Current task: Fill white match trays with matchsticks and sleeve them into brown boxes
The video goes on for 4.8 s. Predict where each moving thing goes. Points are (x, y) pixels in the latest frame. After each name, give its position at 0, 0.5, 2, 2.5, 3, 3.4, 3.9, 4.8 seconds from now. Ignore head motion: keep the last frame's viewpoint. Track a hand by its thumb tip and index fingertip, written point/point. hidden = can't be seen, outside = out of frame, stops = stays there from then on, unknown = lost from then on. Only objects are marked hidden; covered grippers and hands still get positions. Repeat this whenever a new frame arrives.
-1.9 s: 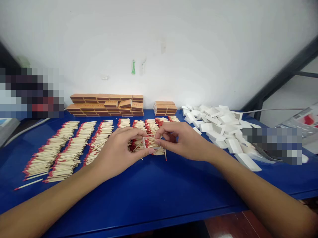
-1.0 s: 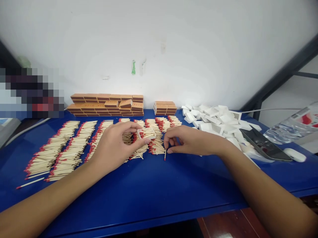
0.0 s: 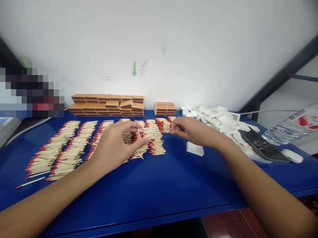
white match tray: (147, 134) (147, 134) (151, 140) (152, 142) (152, 143) (152, 143) (153, 144) (149, 136)
red-tipped matchstick: (170, 133) (169, 135) (151, 137) (152, 141) (153, 142) (153, 143) (153, 142) hidden
left hand: (151, 138)/(142, 130) (152, 139)/(142, 130) (155, 146)/(148, 135) (155, 148)/(149, 137) (155, 150)/(151, 138) (157, 151)/(152, 138) (156, 152)/(152, 139) (154, 142)/(144, 133)
right hand: (172, 132)/(176, 134) (173, 133)/(175, 135) (157, 140)/(157, 141) (158, 143)/(159, 143) (157, 145)/(159, 146) (156, 147)/(158, 149) (156, 143)/(158, 145) (173, 128)/(172, 129)

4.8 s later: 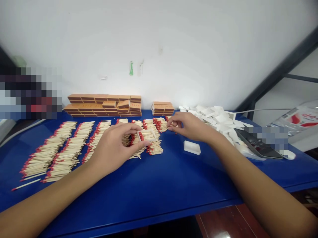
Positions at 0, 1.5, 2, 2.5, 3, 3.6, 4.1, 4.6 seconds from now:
red-tipped matchstick: (165, 130) (156, 130) (164, 124) (163, 132) (164, 131) (164, 130) (164, 133) (163, 134)
right hand: (171, 128)/(169, 129) (162, 129)/(164, 131) (166, 124)/(166, 127) (170, 132)/(171, 134) (170, 129)/(169, 131) (170, 128)/(170, 131) (169, 132)/(171, 135) (169, 132)/(169, 134)

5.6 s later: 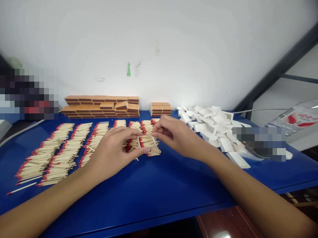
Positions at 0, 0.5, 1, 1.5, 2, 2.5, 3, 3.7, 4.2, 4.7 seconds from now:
red-tipped matchstick: hidden hidden hidden hidden (162, 134) (147, 139) hidden hidden hidden hidden
red-tipped matchstick: hidden hidden hidden hidden hidden hidden hidden (162, 133) (162, 136) (147, 138)
right hand: (156, 134)/(156, 136) (158, 130)/(159, 132) (153, 140)/(154, 141) (168, 127)/(169, 129) (167, 132)/(168, 135) (153, 141)/(153, 143) (168, 132)/(166, 133) (168, 132)/(168, 135) (167, 135)/(169, 138) (153, 139)/(155, 141)

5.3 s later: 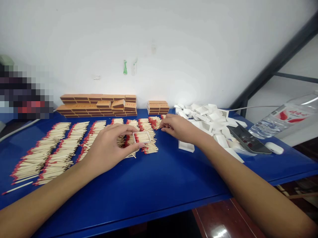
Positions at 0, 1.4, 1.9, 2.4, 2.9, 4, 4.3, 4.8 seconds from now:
white match tray: (142, 137) (142, 137) (142, 138) (142, 137) (144, 141) (140, 135) (140, 136) (136, 131)
brown matchbox sleeve: (118, 104) (118, 104) (118, 104) (118, 104) (118, 104) (118, 104) (118, 104) (133, 104)
red-tipped matchstick: hidden (160, 132) (158, 133) (157, 131) (144, 136) hidden hidden hidden
left hand: (144, 144)/(137, 134) (144, 144)/(137, 133) (143, 144)/(136, 133) (144, 144)/(137, 134) (146, 148)/(141, 137) (142, 141)/(136, 132) (141, 142)/(136, 132) (139, 138)/(132, 129)
right hand: (164, 128)/(162, 130) (163, 132)/(167, 134) (160, 133)/(167, 134) (161, 130)/(165, 133) (149, 136)/(151, 139) (175, 112)/(178, 115) (155, 108)/(160, 108) (134, 110)/(138, 104)

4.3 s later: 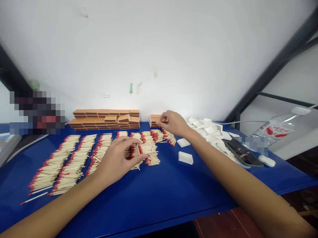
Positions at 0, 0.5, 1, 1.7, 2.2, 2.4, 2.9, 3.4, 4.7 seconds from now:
white match tray: (145, 149) (142, 145) (141, 142) (140, 149) (142, 142) stops
brown matchbox sleeve: (124, 118) (138, 119) (154, 141) (148, 148) (151, 142) (150, 142) (150, 143) (149, 140) (152, 136)
left hand: (146, 155)/(141, 145) (144, 151)/(138, 142) (143, 148)/(137, 139) (149, 158)/(142, 144) (140, 142)/(138, 140) (139, 142)/(138, 143) (145, 148)/(142, 139) (144, 149)/(140, 138) (138, 143)/(139, 135)
right hand: (157, 122)/(162, 122) (139, 124)/(142, 119) (154, 149)/(155, 140) (149, 158)/(147, 145) (151, 149)/(150, 138) (150, 149)/(150, 138) (150, 150)/(148, 138) (150, 148)/(155, 135) (153, 135)/(153, 140)

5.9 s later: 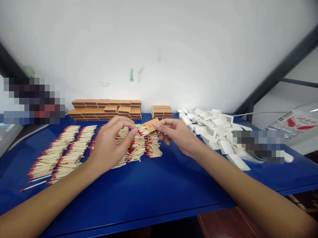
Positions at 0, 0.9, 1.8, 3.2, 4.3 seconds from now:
brown matchbox sleeve: (152, 126) (151, 128) (147, 135) (159, 96) (158, 102)
left hand: (135, 130)/(136, 132) (137, 132)/(139, 132) (145, 141)/(141, 126) (139, 138)/(141, 127) (139, 137)/(142, 137)
right hand: (153, 125)/(155, 130) (152, 127)/(152, 132) (148, 133)/(139, 126) (162, 105)/(162, 98) (191, 156)/(188, 141)

